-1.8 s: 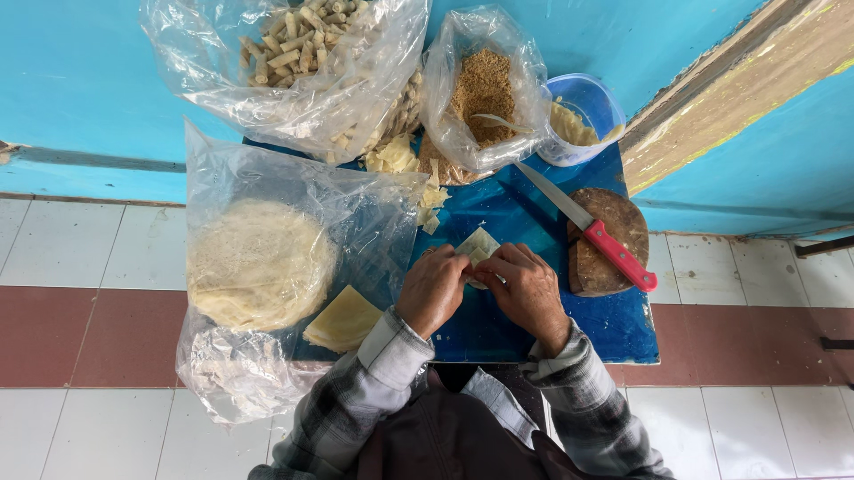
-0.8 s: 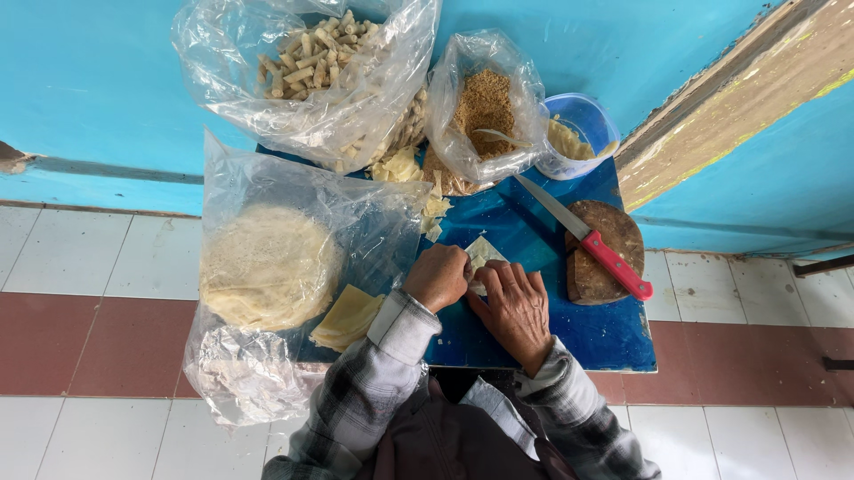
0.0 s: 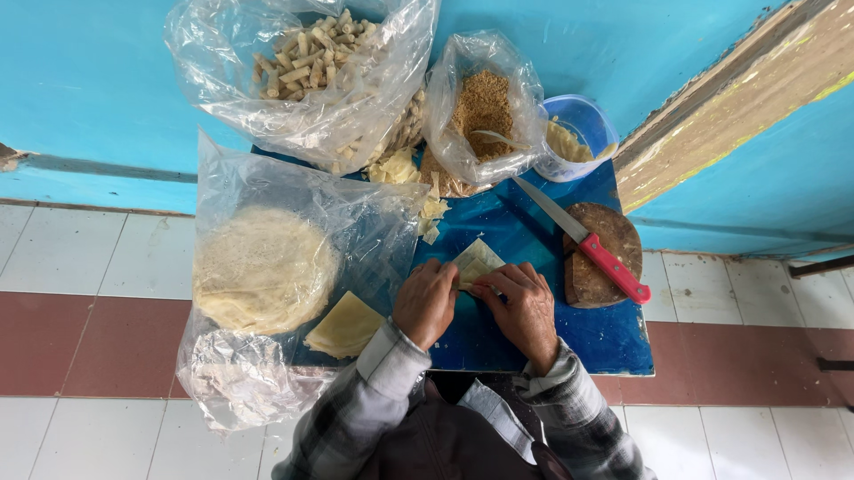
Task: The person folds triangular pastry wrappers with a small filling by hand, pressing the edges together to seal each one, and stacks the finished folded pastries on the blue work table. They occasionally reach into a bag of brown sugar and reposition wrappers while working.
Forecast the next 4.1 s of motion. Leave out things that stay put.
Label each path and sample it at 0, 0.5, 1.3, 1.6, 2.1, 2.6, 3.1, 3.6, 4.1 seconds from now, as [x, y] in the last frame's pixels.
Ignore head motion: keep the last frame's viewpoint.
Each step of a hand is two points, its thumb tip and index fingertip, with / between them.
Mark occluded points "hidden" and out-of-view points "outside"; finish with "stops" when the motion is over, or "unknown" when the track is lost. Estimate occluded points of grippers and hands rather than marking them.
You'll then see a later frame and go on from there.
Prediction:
left hand: [456, 291]/[452, 282] [456, 292]/[450, 289] [451, 312]/[457, 281] [450, 318]/[457, 298] [459, 290]/[450, 289] [446, 311]/[452, 294] [442, 311]/[451, 294] [445, 318]/[455, 297] [458, 290]/[449, 289]

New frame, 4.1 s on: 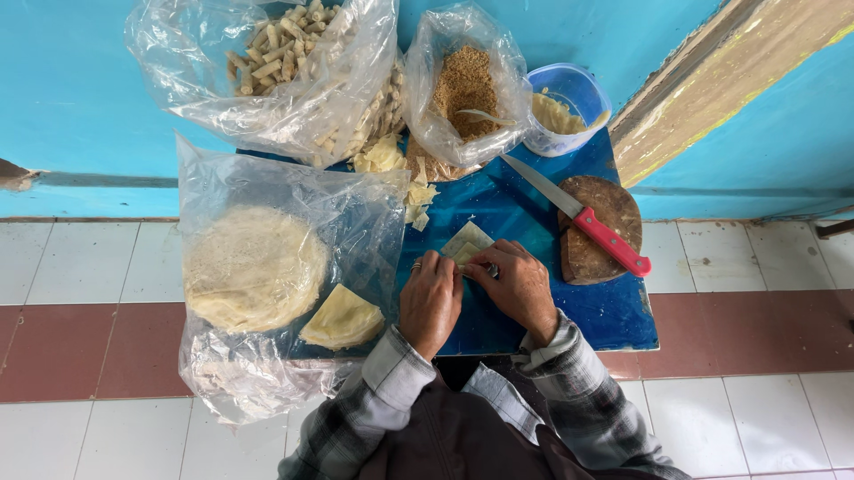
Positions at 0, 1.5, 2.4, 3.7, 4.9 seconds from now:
thin triangular pastry wrapper: [466, 256] [475, 263] [484, 264] [487, 253] [489, 283]
left hand: [460, 274]/[450, 274] [461, 269]/[465, 263] [468, 260]/[461, 259] [462, 274]/[475, 261] [471, 300]/[463, 291]
right hand: [465, 270]/[474, 264] [479, 268]/[478, 263] [497, 299]/[487, 278] [506, 229]/[507, 227] [500, 307]/[510, 297]

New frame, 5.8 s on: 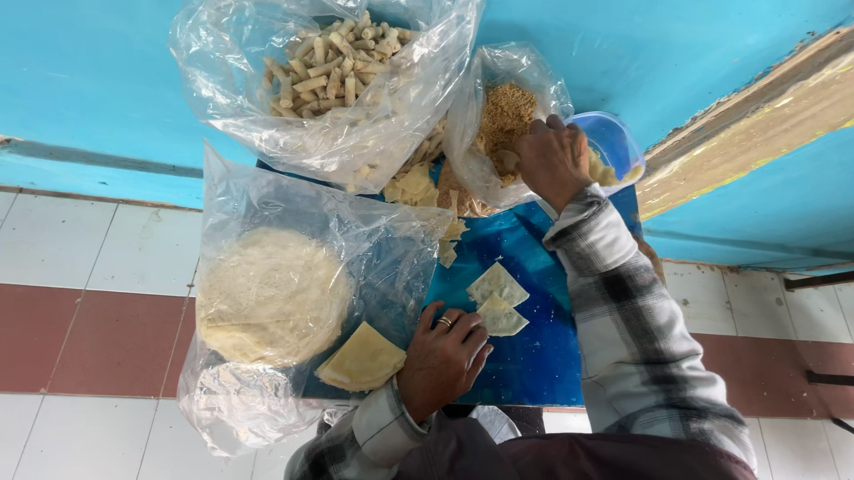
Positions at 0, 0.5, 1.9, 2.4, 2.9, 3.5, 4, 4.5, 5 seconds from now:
small pale plastic spoon: [515, 157] [521, 163] [510, 315] [510, 319] [550, 258] [493, 141] [507, 152] [544, 175] [543, 292]
left hand: [489, 350]/[485, 337] [472, 323]/[464, 318] [467, 313]/[456, 311] stops
right hand: [519, 161]/[526, 158] [532, 160]/[539, 154] [524, 315]/[519, 301] [535, 330]/[523, 306] [565, 262]/[561, 256] [502, 155]/[496, 139] [508, 144]/[507, 143] [552, 183]/[552, 176] [558, 305]/[559, 298]

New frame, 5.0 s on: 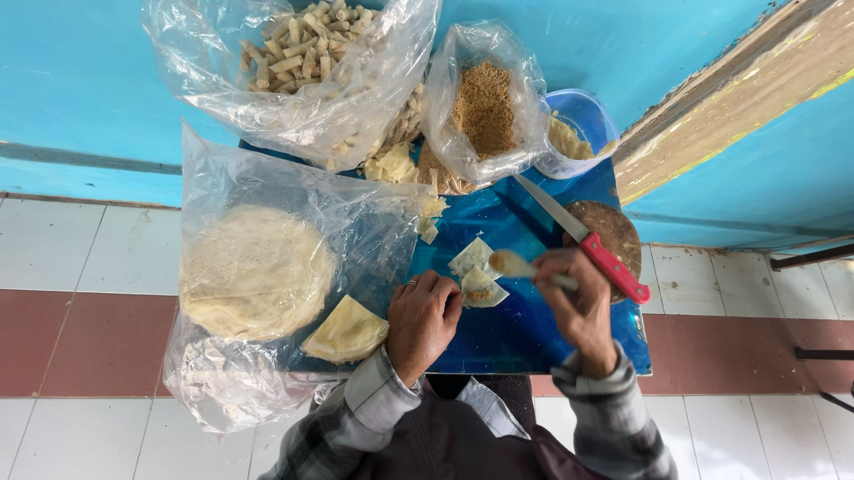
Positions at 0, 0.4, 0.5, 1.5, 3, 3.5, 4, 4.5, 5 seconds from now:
small pale plastic spoon: [527, 269] [503, 297] [502, 299] [481, 138] stops
left hand: [460, 297]/[451, 295] [459, 294]/[451, 293] [459, 294]/[451, 293] [465, 304]/[457, 301] [473, 318]/[462, 309] [467, 302]/[462, 299] [465, 313]/[460, 312] stops
right hand: [543, 283]/[544, 276] [518, 323]/[513, 314] [517, 326]/[513, 315] [509, 300]/[518, 289] [478, 306]/[481, 299] [476, 306]/[474, 299] [478, 313]/[477, 306] [479, 326]/[481, 314] [479, 317]/[482, 306]

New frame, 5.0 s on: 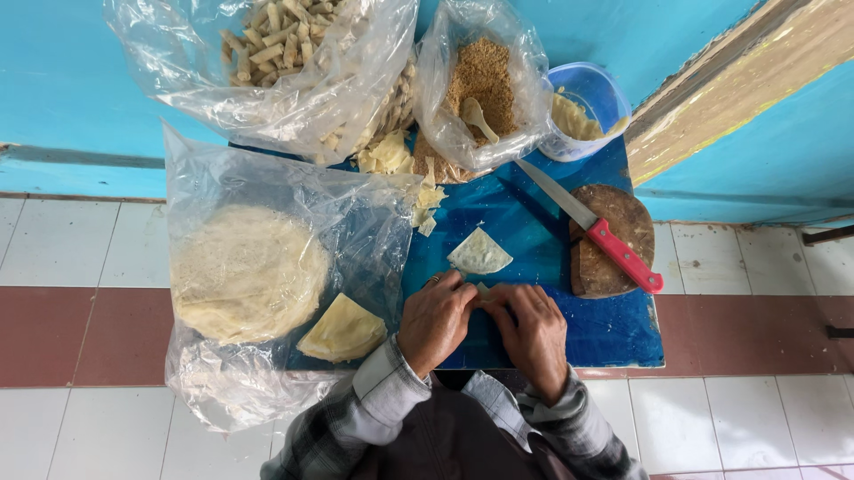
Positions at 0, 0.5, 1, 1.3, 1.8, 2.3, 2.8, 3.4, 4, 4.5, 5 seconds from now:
thin triangular pastry wrapper: [480, 292] [484, 291] [483, 285] [486, 284] [499, 181] hidden hidden hidden hidden hidden hidden
thin triangular pastry wrapper: [479, 253] [479, 253] [479, 253] [479, 253] [479, 253] [479, 253] [478, 248] [506, 285] [485, 255] [484, 276] [488, 278]
small pale plastic spoon: [479, 120] [479, 120] [479, 120] [479, 120] [479, 120] [479, 120] [479, 120] [479, 120] [479, 120] [479, 120] [505, 100]
left hand: [471, 302]/[472, 296] [474, 296]/[473, 292] [476, 293]/[481, 279] [478, 283]/[472, 280] [486, 283]/[482, 271] [473, 277]/[468, 255] [471, 272]/[466, 266] [490, 279]/[490, 248] [463, 256]/[467, 247] [464, 304]/[464, 297] [480, 308]/[476, 297]
right hand: [486, 306]/[489, 295] [486, 302]/[493, 292] [496, 297]/[494, 280] [492, 300]/[494, 271] [520, 191]/[515, 168] [495, 238]/[498, 222] [492, 258]/[498, 254] [514, 264]/[508, 269] [504, 252]/[500, 244] [533, 223]/[524, 214] [516, 96]/[525, 113]

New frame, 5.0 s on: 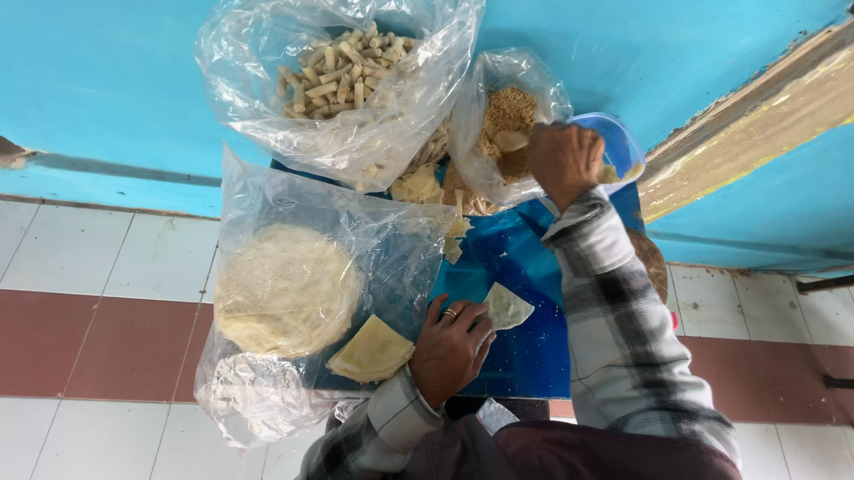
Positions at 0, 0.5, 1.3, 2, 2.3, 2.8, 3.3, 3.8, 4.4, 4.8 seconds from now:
small pale plastic spoon: [522, 141] [543, 162] [516, 297] [557, 227] [521, 156] stops
left hand: [491, 338]/[488, 327] [480, 326]/[477, 317] [477, 314]/[475, 293] [488, 311]/[490, 303] [475, 312]/[477, 298] [480, 312]/[479, 303] [481, 314]/[479, 304] [478, 315]/[477, 302] [475, 310]/[463, 310] [475, 304]/[469, 296]
right hand: [531, 138]/[539, 154] [564, 162]/[560, 164] [537, 302]/[526, 285] [578, 239]/[574, 223] [569, 129]/[558, 109] [580, 190]/[579, 172] [559, 261]/[533, 254] [537, 302]/[499, 280] [524, 298]/[531, 289] [512, 300]/[520, 287]

